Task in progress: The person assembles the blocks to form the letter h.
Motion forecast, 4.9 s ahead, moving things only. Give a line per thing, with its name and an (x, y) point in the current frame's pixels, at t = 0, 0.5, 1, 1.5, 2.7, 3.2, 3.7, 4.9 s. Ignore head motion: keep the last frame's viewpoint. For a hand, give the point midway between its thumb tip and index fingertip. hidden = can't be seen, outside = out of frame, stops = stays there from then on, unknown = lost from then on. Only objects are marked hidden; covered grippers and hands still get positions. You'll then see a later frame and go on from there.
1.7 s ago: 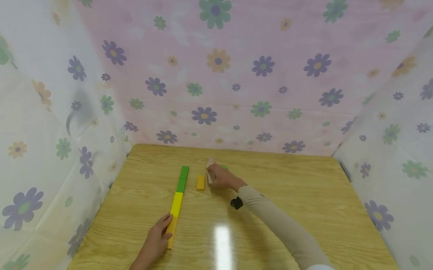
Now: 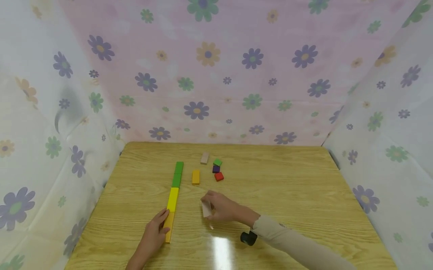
long natural wood block: (206, 209) (206, 216) (203, 223) (202, 232) stops
right hand: (207, 210) (206, 217) (203, 225) (202, 234) (205, 220) (208, 198) (207, 187) (205, 167)

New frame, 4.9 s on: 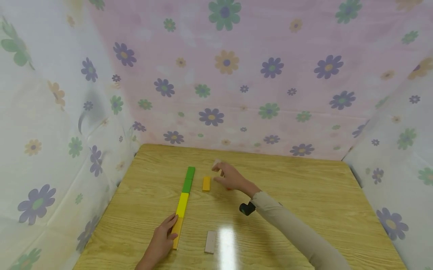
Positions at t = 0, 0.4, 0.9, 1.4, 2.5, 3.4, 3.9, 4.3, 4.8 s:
natural wood block: (216, 164) (216, 164) (217, 164) (217, 165) (217, 168) (219, 177) (218, 185) (218, 190) (218, 199)
right hand: (217, 174) (219, 170) (217, 164) (218, 167) (219, 168) (222, 178) (220, 186) (221, 191) (222, 200)

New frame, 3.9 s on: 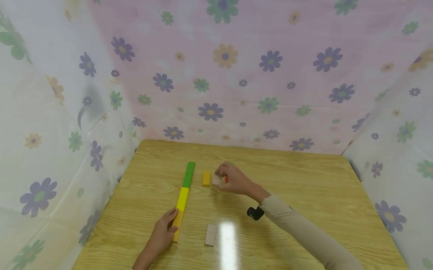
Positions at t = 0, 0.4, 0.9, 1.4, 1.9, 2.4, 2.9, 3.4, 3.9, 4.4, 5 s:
natural wood block: (217, 179) (218, 184) (218, 192) (217, 200) (215, 206) (214, 211) (214, 214) (214, 215) stops
right hand: (220, 181) (221, 186) (221, 194) (220, 202) (219, 208) (217, 212) (216, 216) stops

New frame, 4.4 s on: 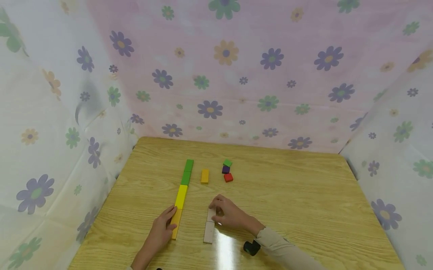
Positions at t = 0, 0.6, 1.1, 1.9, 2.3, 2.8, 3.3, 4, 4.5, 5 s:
right hand: (213, 215) (213, 214) (214, 211) (216, 186) (212, 180) (208, 178) (205, 178) (209, 181) (213, 181) (209, 185)

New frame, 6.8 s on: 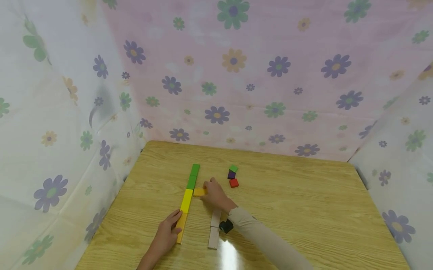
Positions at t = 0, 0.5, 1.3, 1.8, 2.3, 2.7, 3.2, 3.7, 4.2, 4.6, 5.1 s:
small green square block: (233, 169) (233, 169) (233, 169) (233, 169) (233, 169) (235, 169) (240, 169) (239, 172) (229, 181) (224, 187) (218, 192)
right hand: (205, 195) (204, 197) (216, 181) (229, 172) (233, 169) (239, 170) (243, 170) (241, 175) (231, 184) (226, 189) (221, 194)

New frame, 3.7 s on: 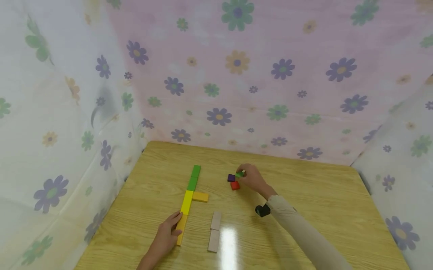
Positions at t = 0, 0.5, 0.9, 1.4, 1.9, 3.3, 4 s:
small green square block: (240, 174) (230, 183) (225, 189) (219, 194) (216, 198) (212, 199) (212, 198)
right hand: (242, 177) (232, 186) (228, 191) (222, 196) (219, 201) (214, 202) (222, 194)

